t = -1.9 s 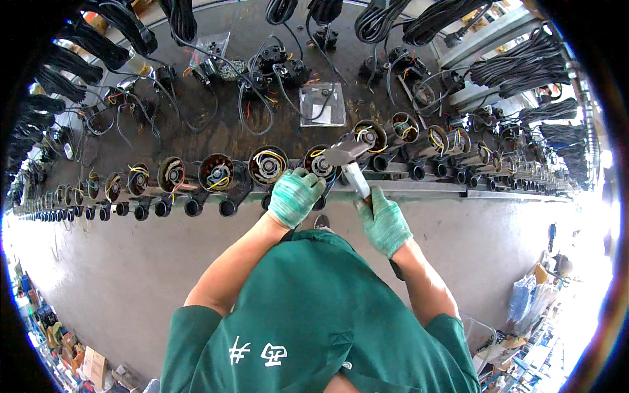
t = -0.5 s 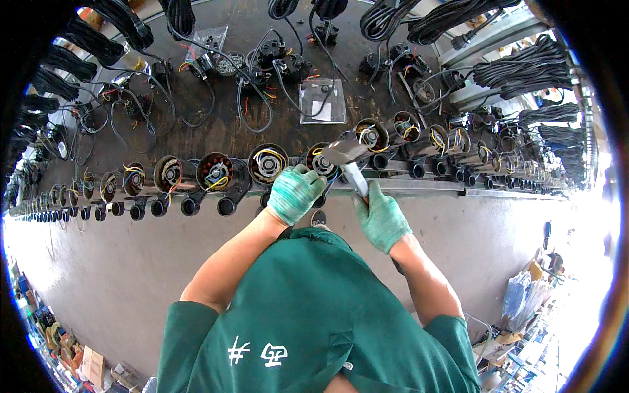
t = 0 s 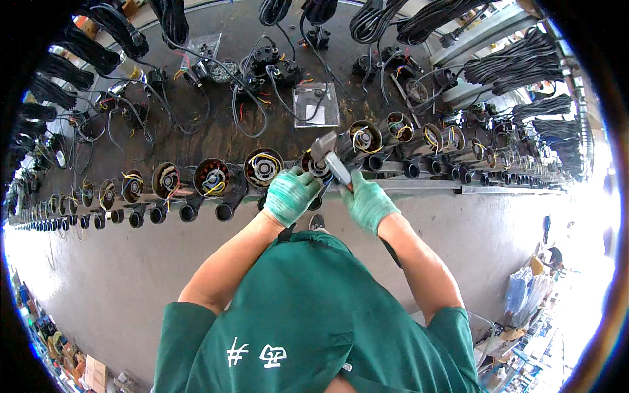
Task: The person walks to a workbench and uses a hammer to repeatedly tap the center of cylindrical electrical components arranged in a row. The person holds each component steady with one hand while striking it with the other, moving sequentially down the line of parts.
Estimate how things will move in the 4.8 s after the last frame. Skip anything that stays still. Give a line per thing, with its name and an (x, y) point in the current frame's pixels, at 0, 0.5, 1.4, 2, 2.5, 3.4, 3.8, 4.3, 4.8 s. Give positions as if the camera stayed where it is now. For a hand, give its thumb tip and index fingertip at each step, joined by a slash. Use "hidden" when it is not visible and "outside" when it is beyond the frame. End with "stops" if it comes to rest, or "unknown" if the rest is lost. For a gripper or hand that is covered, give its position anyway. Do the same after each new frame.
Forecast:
steel hammer with black grip: (335, 164) (351, 168) (344, 170) (346, 172) (343, 174) (351, 167) (330, 169) (404, 187) (396, 196)
cylindrical motor housing with yellow wires: (364, 140) (364, 140) (364, 140) (364, 140) (364, 140) (364, 140) (364, 140) (364, 140) (334, 153)
left hand: (316, 192)/(319, 184) (317, 190)/(318, 185) (317, 190)/(319, 184) (314, 187)/(316, 182) (315, 189)/(317, 184) (314, 186)/(312, 182) (312, 185)/(309, 182) (353, 183)/(358, 177) (333, 197)/(335, 193)
right hand: (344, 189)/(355, 185) (353, 195)/(365, 188) (350, 197)/(359, 191) (348, 198)/(360, 190) (346, 198)/(358, 189) (354, 195)/(363, 187) (344, 193)/(351, 187) (399, 204)/(403, 205) (392, 208)/(396, 209)

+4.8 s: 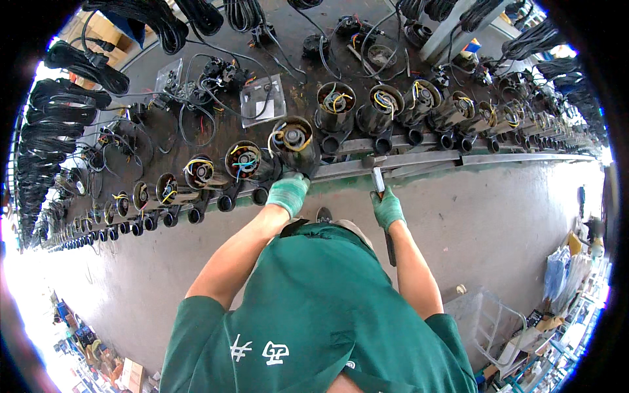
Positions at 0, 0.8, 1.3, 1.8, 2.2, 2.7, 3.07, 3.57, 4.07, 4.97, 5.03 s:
steel hammer with black grip: (377, 178) (351, 164) (330, 157) (335, 156) (326, 158) (334, 164) (341, 162) (430, 174) stops
cylindrical motor housing with yellow wires: (294, 143) (300, 156) (302, 156) (305, 156) (304, 155) (305, 155) (301, 154) (291, 154) stops
cylindrical motor housing with red windings: (334, 108) (334, 108) (334, 108) (334, 108) (334, 108) (334, 108) (334, 108) (334, 108) (330, 133) (353, 142) (352, 142)
left hand: (299, 189)/(303, 185) (280, 171)/(280, 147) (282, 170)/(286, 154) (285, 169)/(287, 157) (286, 171)/(288, 158) (286, 171)/(290, 156) (281, 169)/(283, 152) (351, 171)/(349, 154) (345, 179)/(339, 173) (356, 141)/(352, 129) (355, 141)/(354, 133)
right hand: (373, 193)/(381, 193) (351, 192)/(358, 189) (334, 187)/(348, 187) (332, 187)/(347, 180) (327, 183)/(342, 184) (333, 186)/(349, 181) (345, 187)/(359, 186) (424, 187)/(430, 190) (419, 183)/(420, 189) stops

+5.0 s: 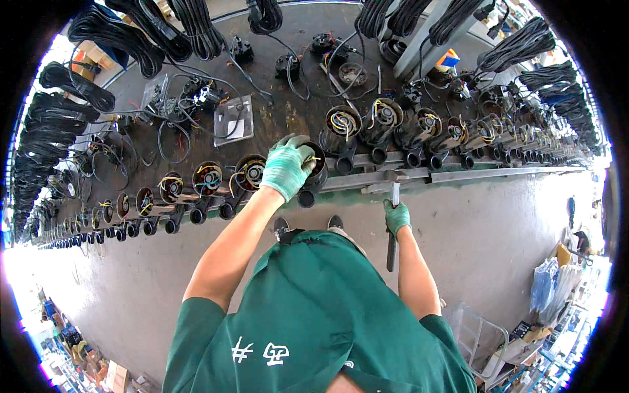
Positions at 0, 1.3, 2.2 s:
steel hammer with black grip: (396, 194) (331, 169) (343, 161)
left hand: (313, 163)/(313, 154) (296, 185)/(303, 176) (296, 186)/(300, 177)
right hand: (385, 200)/(387, 209) (336, 192)/(347, 180) (336, 184)/(349, 174)

